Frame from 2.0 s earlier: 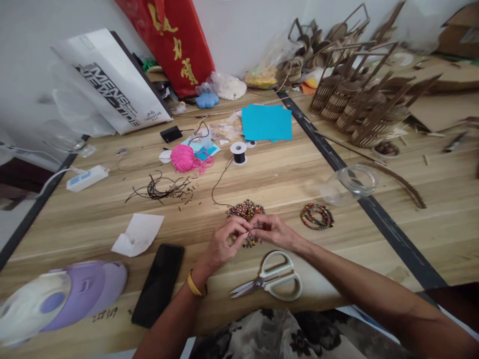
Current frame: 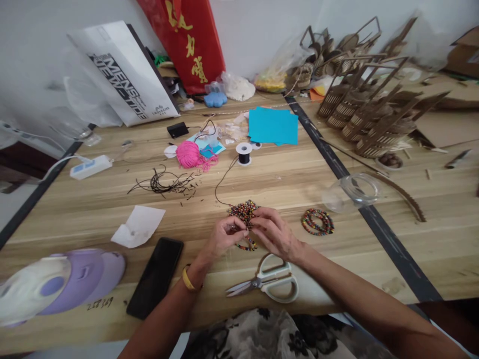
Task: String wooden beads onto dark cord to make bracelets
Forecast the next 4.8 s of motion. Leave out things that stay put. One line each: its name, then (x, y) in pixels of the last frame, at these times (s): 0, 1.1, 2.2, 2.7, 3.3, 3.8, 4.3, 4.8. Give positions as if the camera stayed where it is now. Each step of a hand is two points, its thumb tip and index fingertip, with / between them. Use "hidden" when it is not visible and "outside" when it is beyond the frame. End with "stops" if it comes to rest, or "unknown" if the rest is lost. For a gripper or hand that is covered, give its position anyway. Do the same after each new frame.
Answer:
right hand: (256, 232)/(250, 224) (251, 236)/(251, 240) (251, 240)/(248, 243) (250, 241)/(245, 240) (249, 237)/(248, 236) (249, 238)/(252, 240) (250, 240)/(253, 242) (249, 236)/(250, 238)

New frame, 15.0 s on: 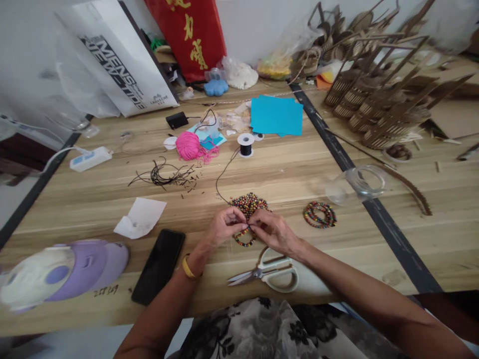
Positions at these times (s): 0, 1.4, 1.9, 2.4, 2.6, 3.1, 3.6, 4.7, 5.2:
unfinished multicolored bead bracelet on dark cord: (244, 235) (246, 235) (246, 235) (244, 225) (243, 225) (245, 227) (245, 228) (254, 231) (252, 229)
left hand: (252, 229)/(244, 223) (248, 224)/(250, 227) (247, 227)/(248, 228) (244, 221)/(242, 222) (246, 219)/(244, 220) (250, 227)/(245, 223) (249, 226)/(245, 224) (249, 235)/(252, 236) (248, 226)/(248, 233)
right hand: (252, 227)/(250, 229) (250, 226)/(253, 225) (250, 226)/(253, 228) (252, 223)/(254, 225) (251, 225)/(254, 225) (250, 225)/(254, 227) (253, 223)/(254, 224) (253, 219)/(257, 225) (256, 217)/(258, 223)

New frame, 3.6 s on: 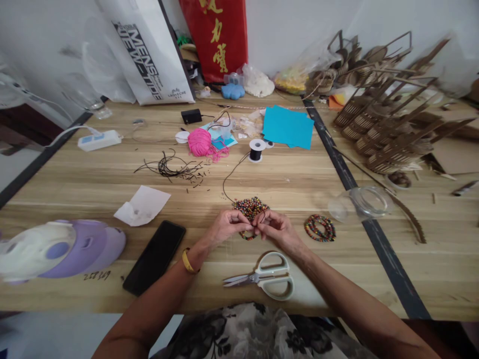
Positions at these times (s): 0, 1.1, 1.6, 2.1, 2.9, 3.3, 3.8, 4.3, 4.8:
left hand: (254, 229)/(249, 227) (251, 238)/(253, 239) (251, 229)/(250, 235) (251, 219)/(250, 224) (255, 224)/(249, 220) (257, 229)/(254, 226) (257, 226)/(251, 226) (257, 227)/(251, 227) (254, 222)/(252, 226)

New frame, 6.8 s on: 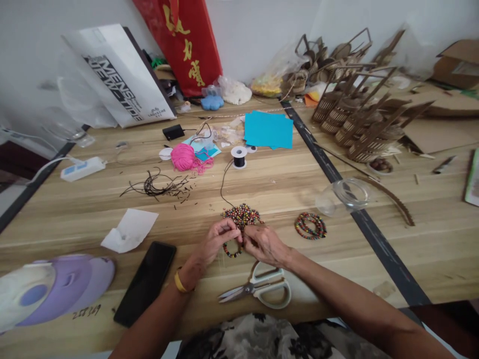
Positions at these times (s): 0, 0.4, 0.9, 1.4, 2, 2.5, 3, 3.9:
unfinished multicolored bead bracelet on dark cord: (234, 246) (237, 245) (239, 245) (239, 246) (242, 241) stops
left hand: (241, 232)/(236, 236) (240, 227)/(241, 231) (248, 241)/(241, 240) (247, 245)/(241, 242) (245, 241)/(245, 231) (245, 238)/(241, 236) (245, 235)/(240, 237) (247, 235)/(240, 240)
right hand: (247, 240)/(246, 245) (249, 241)/(250, 247) (247, 240)/(250, 247) (248, 242)/(250, 248) (250, 228)/(252, 236) (248, 231)/(250, 238) (246, 234)/(248, 239) (246, 241)/(245, 241)

